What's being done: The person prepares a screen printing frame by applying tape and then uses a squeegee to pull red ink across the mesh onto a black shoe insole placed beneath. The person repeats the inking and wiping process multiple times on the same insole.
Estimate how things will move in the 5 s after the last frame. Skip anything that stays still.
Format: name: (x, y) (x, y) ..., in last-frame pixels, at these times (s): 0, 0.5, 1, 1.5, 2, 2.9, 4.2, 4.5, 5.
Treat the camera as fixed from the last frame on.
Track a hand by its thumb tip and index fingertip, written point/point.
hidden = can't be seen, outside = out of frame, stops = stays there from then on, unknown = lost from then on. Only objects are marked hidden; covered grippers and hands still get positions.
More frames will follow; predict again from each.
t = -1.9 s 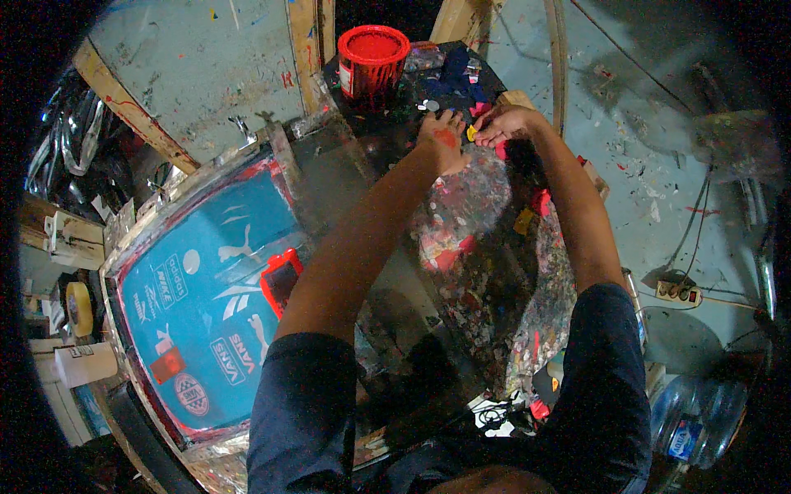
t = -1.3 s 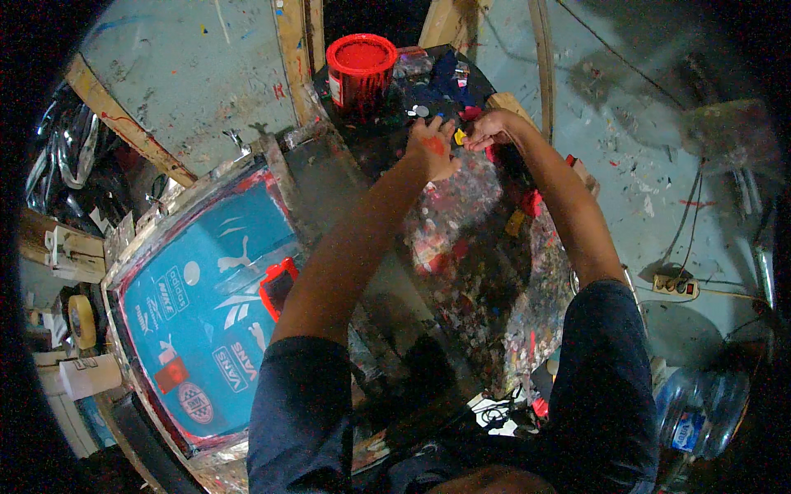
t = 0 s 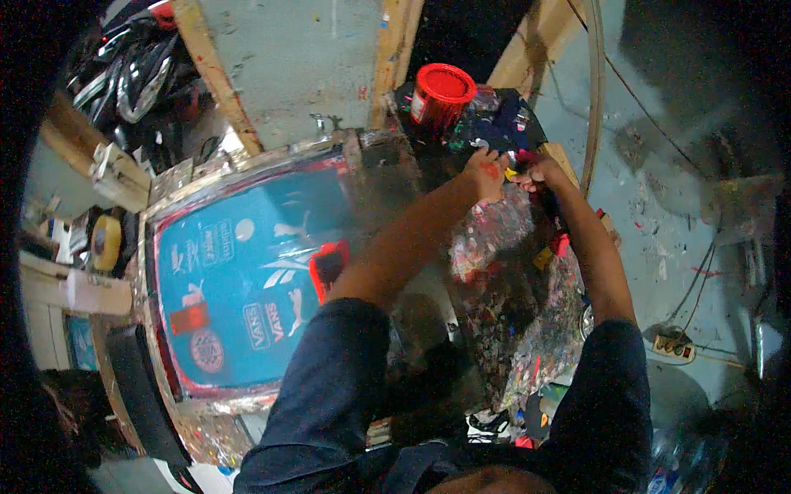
wooden screen printing frame with blue mesh: (257, 272) (257, 272) (260, 272) (266, 268) (271, 268) (272, 269) (263, 267) (231, 250) (191, 167)
small wooden squeegee: hidden (364, 371) (364, 371) (348, 334) (349, 243) (343, 311) (353, 365) hidden hidden
left hand: (499, 193)/(502, 162) (308, 412)/(266, 365) (303, 399)/(269, 372) (306, 397)/(273, 370) (306, 396)/(275, 370) (309, 394)/(289, 377) (305, 394)/(283, 377) (269, 405)/(249, 399) (328, 312)/(312, 268)
right hand: (508, 173)/(518, 178) (442, 210)/(453, 179) (395, 289)/(391, 260) (352, 341)/(342, 321) (334, 231)/(354, 212) (360, 316)/(343, 304) (359, 382)/(345, 359) (344, 351)/(303, 310) (216, 184)/(217, 47)

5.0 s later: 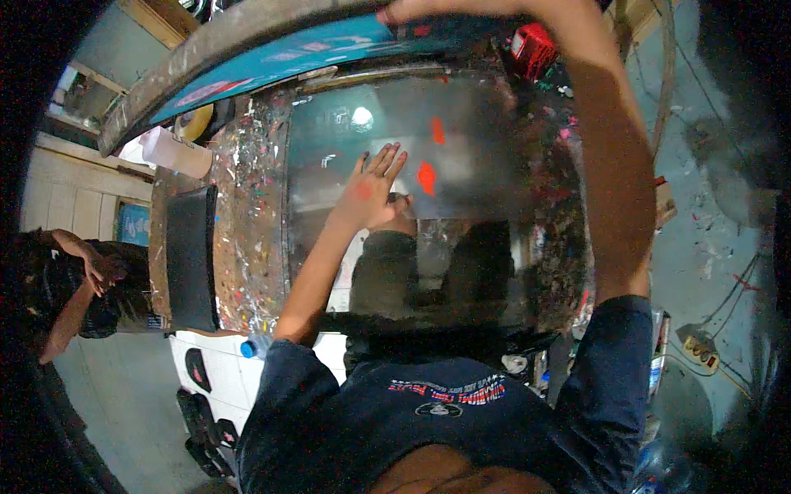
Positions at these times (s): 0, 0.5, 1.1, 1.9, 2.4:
wooden screen printing frame with blue mesh: (309, 52) (305, 36) (322, 23) (314, 24) hidden
clear plastic sheet with red test prints: (430, 170) (435, 160) (547, 185) stops
black insole sheet with Nike logo: (193, 258) (193, 258) (193, 258) (237, 244) (187, 255)
left hand: (410, 194)/(405, 152) (436, 155)/(433, 116) (217, 235)/(194, 230) (181, 241)/(186, 245) (181, 251)/(172, 251)
right hand: (401, 10)/outside outside outside outside unknown

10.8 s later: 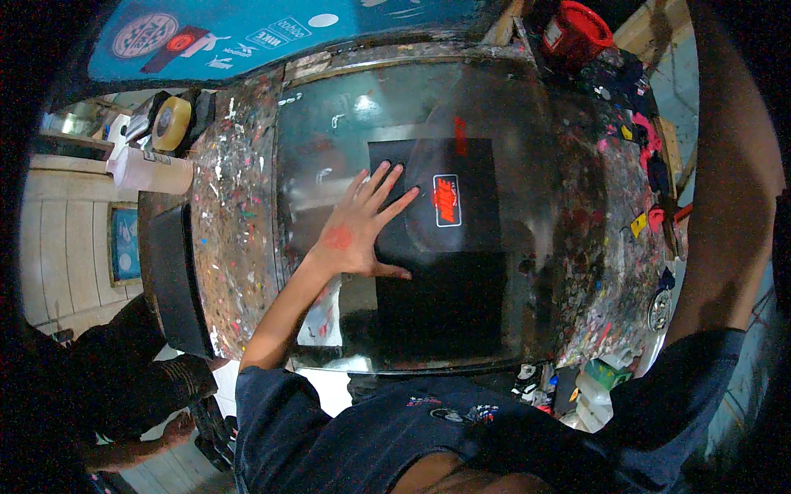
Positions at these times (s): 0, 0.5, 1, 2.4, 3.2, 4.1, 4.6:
wooden screen printing frame with blue mesh: hidden hidden (245, 15) (339, 181) (208, 117) (307, 6) outside
clear plastic sheet with red test prints: (455, 185) (455, 185) (542, 137) (634, 177) stops
black insole sheet with Nike logo: hidden (437, 246) (434, 252) (434, 252) (434, 252) (185, 273) (180, 290)

